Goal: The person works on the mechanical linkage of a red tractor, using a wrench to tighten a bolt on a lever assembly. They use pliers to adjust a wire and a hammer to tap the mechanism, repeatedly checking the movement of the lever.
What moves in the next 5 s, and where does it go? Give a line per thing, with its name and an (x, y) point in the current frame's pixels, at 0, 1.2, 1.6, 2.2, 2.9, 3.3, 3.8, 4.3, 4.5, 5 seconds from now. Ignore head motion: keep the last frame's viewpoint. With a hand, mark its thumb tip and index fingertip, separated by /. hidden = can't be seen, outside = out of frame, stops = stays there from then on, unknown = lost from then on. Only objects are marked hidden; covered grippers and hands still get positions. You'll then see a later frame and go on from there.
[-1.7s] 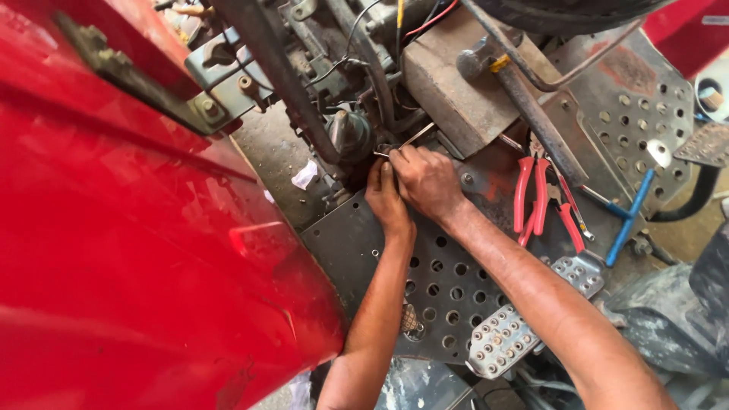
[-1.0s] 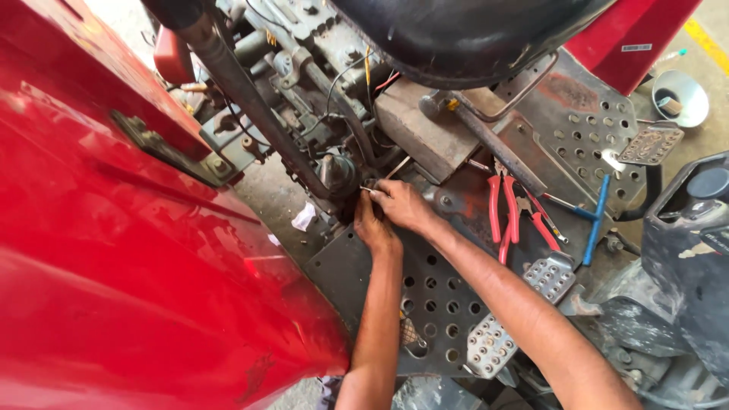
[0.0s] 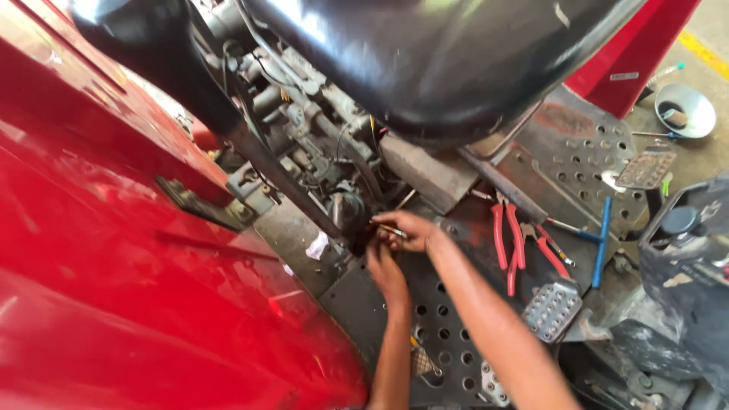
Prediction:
small metal wrench with yellow band: (392, 230) (384, 232) (379, 224) (378, 212) (377, 212) (376, 218) (380, 215) (378, 213) hidden hidden
left hand: (383, 241)/(382, 229) (415, 303)/(397, 273) (418, 306)/(399, 274) (416, 302)/(397, 271) (418, 303)/(398, 272) (419, 306)/(398, 275) (428, 271)/(404, 247) (444, 245)/(435, 229) (445, 245)/(434, 223) (448, 244)/(429, 221)

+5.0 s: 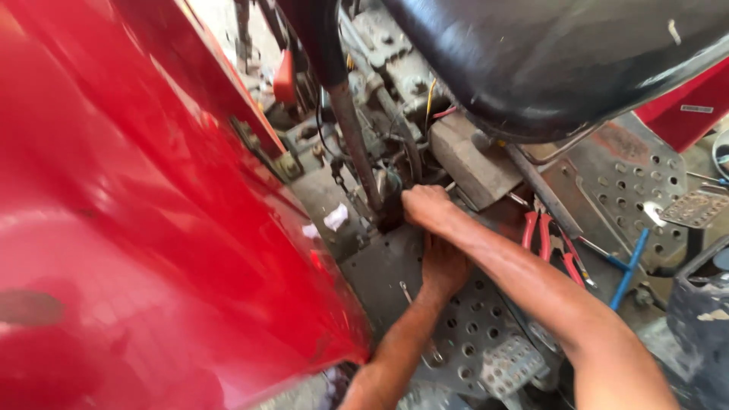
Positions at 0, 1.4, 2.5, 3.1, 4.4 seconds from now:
small metal wrench with yellow band: hidden (414, 226) (402, 214) (413, 220) (404, 217)
right hand: (410, 208)/(415, 209) (403, 202)/(402, 214) (399, 210)/(397, 217) (401, 193)/(398, 206) (407, 203)/(401, 193)

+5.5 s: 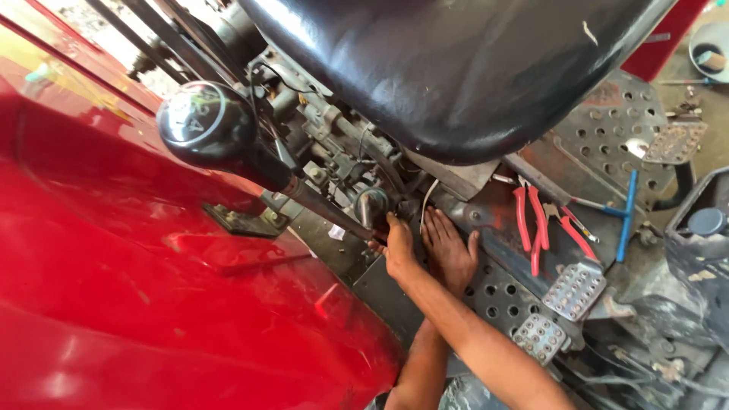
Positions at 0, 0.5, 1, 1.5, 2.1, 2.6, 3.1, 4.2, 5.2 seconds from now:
small metal wrench with yellow band: (379, 239) (371, 241) (381, 236) (382, 241) (408, 221) stops
left hand: (476, 231)/(437, 210) (477, 233)/(437, 212) (477, 233)/(437, 213) (478, 235)/(437, 215) (482, 242)/(450, 223) (479, 243)/(456, 220) (486, 246)/(469, 217) (486, 245)/(471, 217) (483, 238)/(472, 214)
right hand: (392, 214)/(383, 217) (387, 219)/(375, 224) (377, 234)/(369, 248) (376, 251)/(369, 259) (416, 227)/(414, 220) (405, 223)/(409, 225) (405, 223)/(405, 219) (410, 218)/(411, 219) (399, 221)/(404, 222)

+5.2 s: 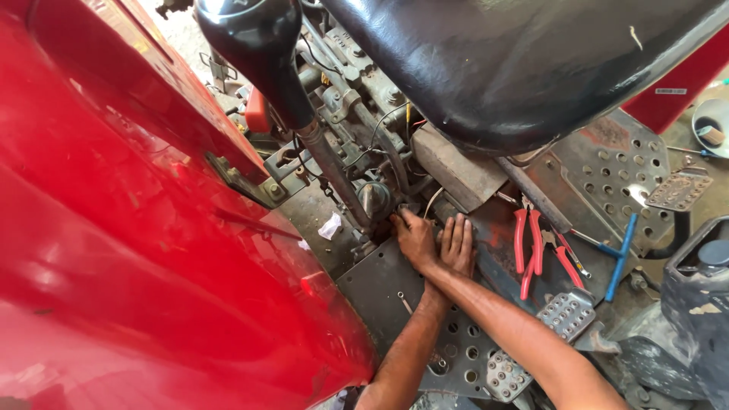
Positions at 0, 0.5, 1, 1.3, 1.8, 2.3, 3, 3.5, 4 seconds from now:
right hand: (394, 214)/(398, 217) (391, 215)/(396, 216) (400, 222)/(403, 222) (401, 218)/(403, 217) (401, 218)/(403, 217) (410, 217)/(409, 220) (398, 216)/(406, 217) stops

